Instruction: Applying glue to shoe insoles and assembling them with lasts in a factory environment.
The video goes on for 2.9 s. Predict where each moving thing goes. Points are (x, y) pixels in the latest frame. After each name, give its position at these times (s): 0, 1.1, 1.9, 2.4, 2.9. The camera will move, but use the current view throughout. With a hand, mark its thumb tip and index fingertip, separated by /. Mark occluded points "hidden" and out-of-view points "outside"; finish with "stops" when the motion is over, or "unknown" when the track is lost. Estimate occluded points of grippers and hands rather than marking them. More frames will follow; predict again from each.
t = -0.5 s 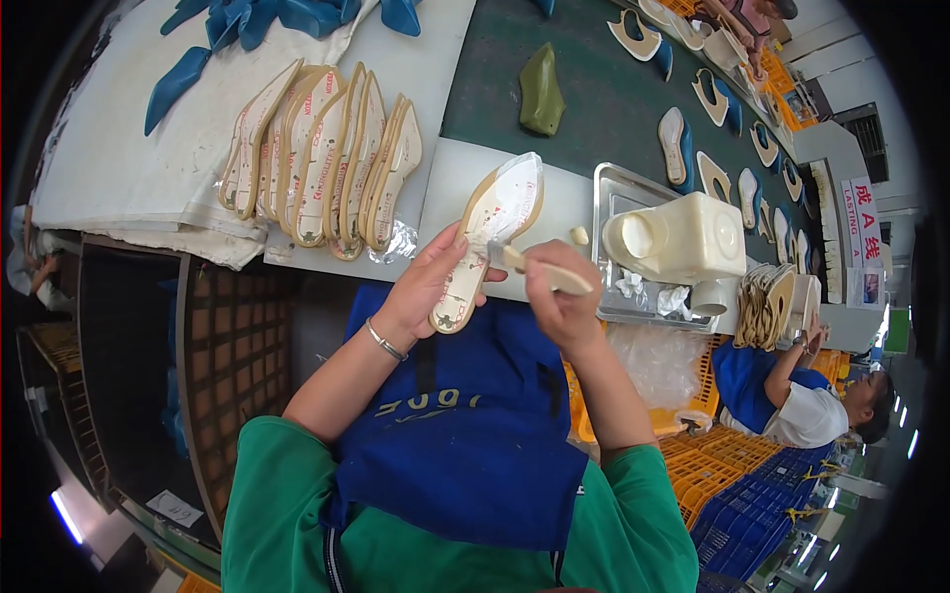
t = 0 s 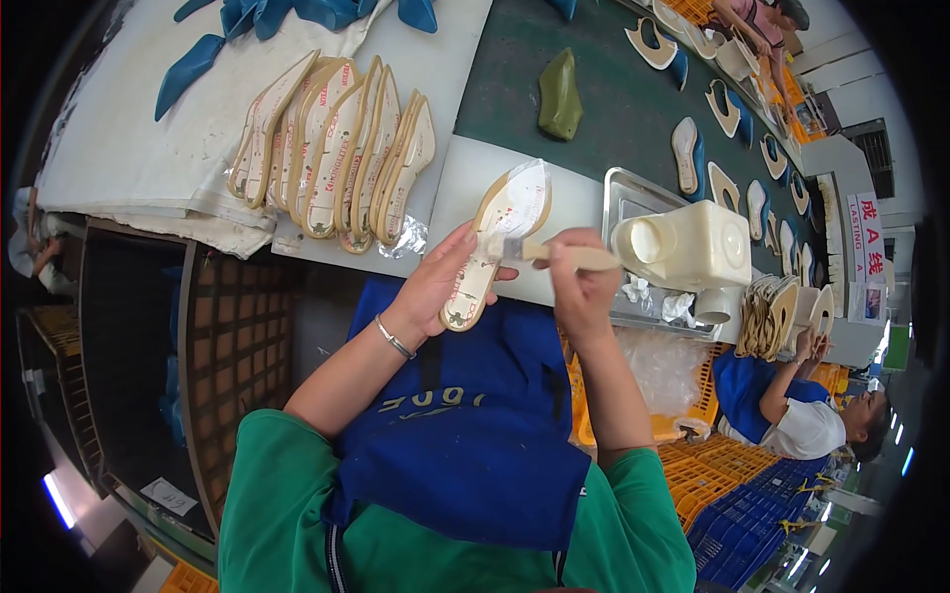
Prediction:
white insole with tan edge: (499, 240) (495, 240) (491, 168) (555, 112) (575, 100)
wooden-handled glue brush: (558, 255) (613, 168) (526, 209) (573, 122) (580, 108)
left hand: (474, 232)/(497, 219) (469, 245)/(491, 228) (461, 182)/(487, 173) (471, 170)/(482, 157) (405, 224)/(424, 212)
right hand: (556, 243)/(553, 245) (617, 156)/(612, 163) (507, 208)/(507, 193) (553, 137)/(560, 135) (582, 118)/(585, 111)

